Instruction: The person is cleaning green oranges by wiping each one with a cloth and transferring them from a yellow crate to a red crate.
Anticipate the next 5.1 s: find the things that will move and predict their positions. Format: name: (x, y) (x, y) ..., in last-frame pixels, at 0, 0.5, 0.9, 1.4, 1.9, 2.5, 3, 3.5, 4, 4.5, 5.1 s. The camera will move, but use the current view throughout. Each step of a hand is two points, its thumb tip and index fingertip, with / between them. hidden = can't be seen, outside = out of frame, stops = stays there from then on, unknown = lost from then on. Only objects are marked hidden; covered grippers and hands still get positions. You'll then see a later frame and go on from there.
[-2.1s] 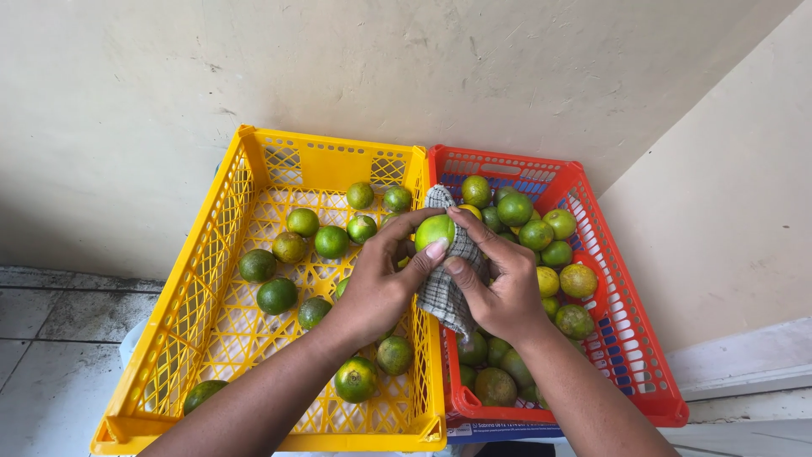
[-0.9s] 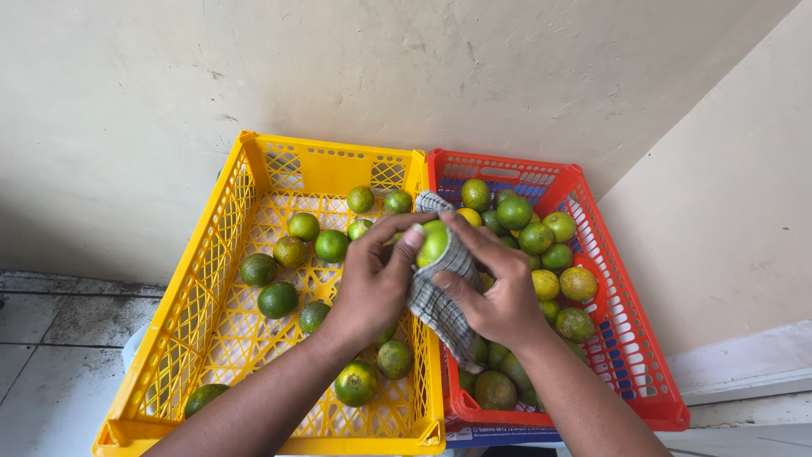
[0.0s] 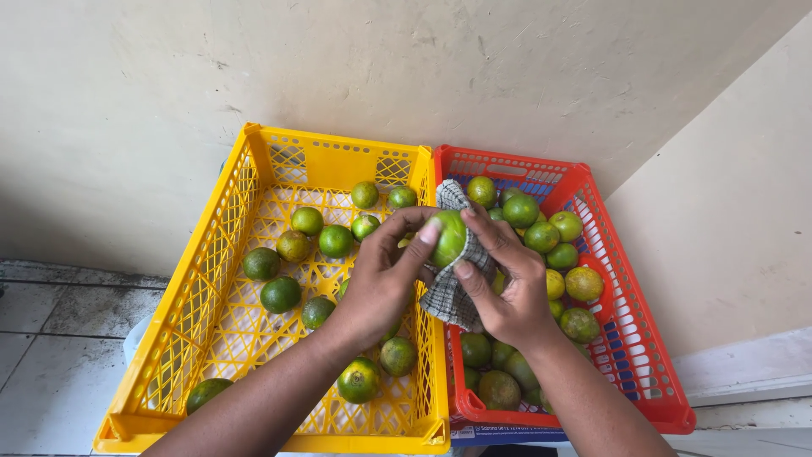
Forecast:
left hand: (430, 226)/(443, 214) (414, 218)/(438, 203) (446, 255)/(455, 206) (437, 240)/(459, 216) (419, 225)/(435, 204) (433, 235)/(440, 210) (426, 229)/(442, 215) (436, 240)/(440, 206) (453, 260)/(446, 229) (453, 257)/(452, 214) (434, 239)/(439, 213)
right hand: (459, 262)/(462, 207) (450, 264)/(445, 226) (482, 250)/(474, 196) (477, 257)/(470, 206) (449, 267)/(453, 211) (457, 269)/(466, 209) (449, 270)/(470, 204) (463, 255)/(463, 213) (486, 244)/(461, 207) (478, 250)/(458, 210) (464, 255)/(458, 212)

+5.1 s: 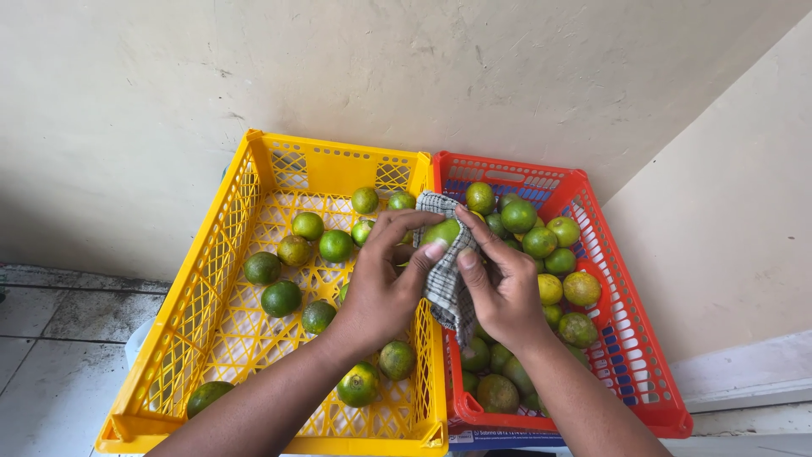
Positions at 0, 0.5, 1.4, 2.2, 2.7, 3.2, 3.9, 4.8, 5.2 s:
left hand: (433, 241)/(438, 216) (432, 234)/(440, 218) (443, 247)/(442, 217) (442, 250)/(455, 216) (441, 252)/(447, 219) (441, 247)/(451, 207) (433, 241)/(445, 213) (408, 222)/(427, 215) (435, 243)/(448, 214)
right hand: (462, 258)/(457, 215) (451, 264)/(451, 213) (457, 264)/(470, 212) (470, 259)/(467, 216) (478, 254)/(465, 208) (469, 257)/(467, 211) (467, 262)/(468, 206) (439, 278)/(443, 227) (446, 272)/(463, 208)

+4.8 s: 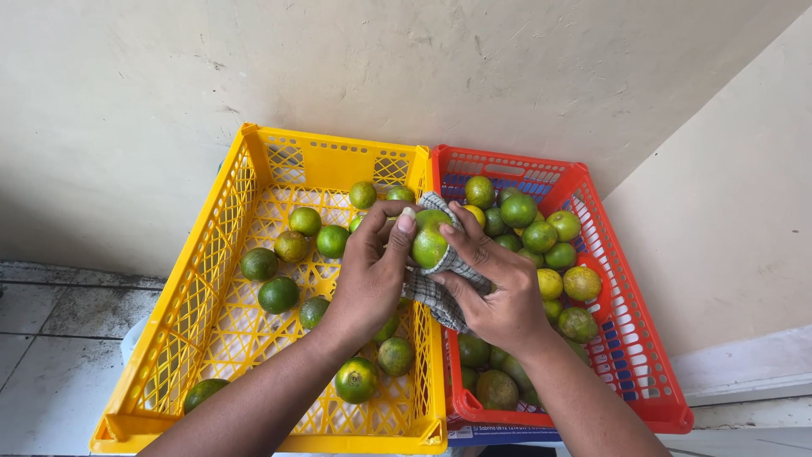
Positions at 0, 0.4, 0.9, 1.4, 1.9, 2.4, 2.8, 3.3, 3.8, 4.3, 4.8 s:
bright green orange: (430, 237) (439, 234) (444, 234) (443, 235) (433, 244) (443, 235) (446, 243) (444, 236) (441, 234) (448, 237) (451, 233)
checkered cloth: (441, 279) (447, 277) (448, 279) (450, 278) (442, 290) (448, 282) (455, 287) (452, 284) (450, 280) (452, 278) (464, 282)
left hand: (405, 218)/(424, 210) (433, 238)/(446, 209) (438, 242)/(452, 205) (438, 243)/(447, 201) (414, 222)/(430, 213) (432, 237)/(440, 208) (443, 259)/(465, 219) (440, 252)/(444, 207) (422, 231)/(435, 210) (422, 228)/(444, 224) (448, 248)/(448, 203)
right hand: (437, 274)/(441, 222) (444, 268)/(461, 203) (452, 268)/(470, 206) (448, 268)/(464, 205) (434, 279)/(436, 231) (453, 262)/(453, 216) (467, 258)/(465, 196) (455, 262)/(463, 201) (455, 256)/(457, 211) (459, 256)/(463, 212) (485, 240)/(482, 199)

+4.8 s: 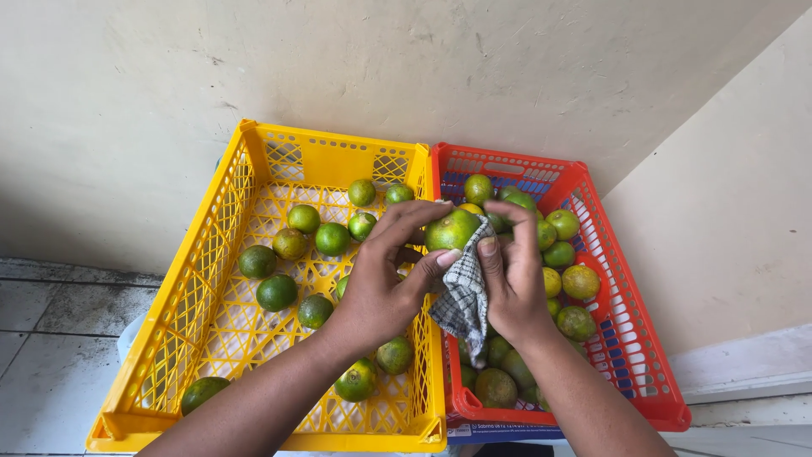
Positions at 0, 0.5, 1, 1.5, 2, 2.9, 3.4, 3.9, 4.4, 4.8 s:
bright green orange: (452, 232) (449, 230) (439, 230) (443, 239) (440, 234) (445, 236) (444, 242) (443, 242) (420, 241) hidden
checkered cloth: (464, 282) (462, 268) (459, 277) (465, 281) (454, 278) (450, 277) (446, 285) (450, 284) (470, 272) (481, 262)
left hand: (449, 247)/(449, 203) (449, 254)/(453, 198) (446, 252)/(463, 206) (444, 261)/(459, 210) (440, 250)/(446, 204) (426, 240)/(448, 207) (423, 229)/(448, 214) (434, 242)/(447, 217) (417, 242)/(412, 214) (382, 269)/(375, 248)
right hand: (486, 240)/(483, 199) (491, 240)/(480, 212) (479, 244)/(466, 220) (479, 242)/(459, 213) (464, 254)/(461, 216) (449, 261)/(465, 207) (443, 271)/(460, 208) (444, 263)/(454, 208) (492, 222)/(478, 209) (483, 231)/(520, 208)

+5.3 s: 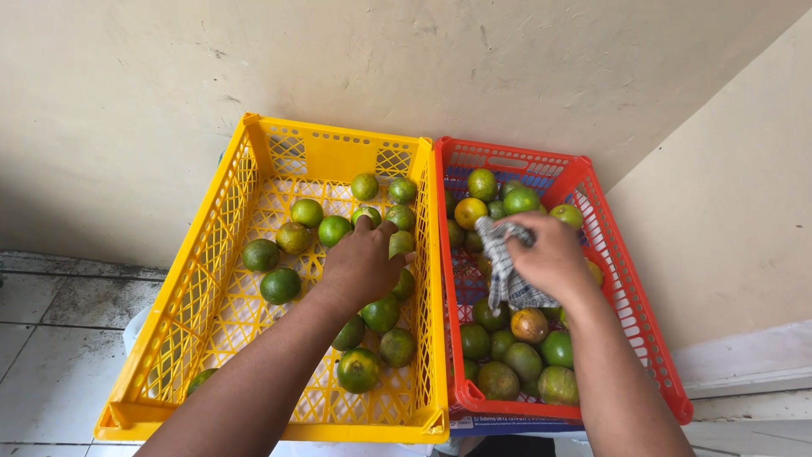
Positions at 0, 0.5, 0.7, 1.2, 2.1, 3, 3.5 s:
checkered cloth: (505, 267) (504, 279) (505, 277) (493, 267) (473, 251) (474, 264) (458, 256)
dull green orange: (473, 340) (471, 329) (470, 324) (467, 313) (438, 226) (427, 230) (434, 224)
left hand: (406, 256)/(388, 232) (416, 255)/(397, 234) (415, 256)/(398, 235) (420, 243)/(407, 224) (454, 245)/(435, 205) (451, 242)/(429, 205) (447, 247)/(446, 207)
right hand: (514, 249)/(494, 231) (469, 340)/(467, 333) (473, 341)/(471, 333) (473, 323)/(468, 285) (493, 229)/(464, 206) (497, 237)/(470, 213) (467, 239)/(460, 199)

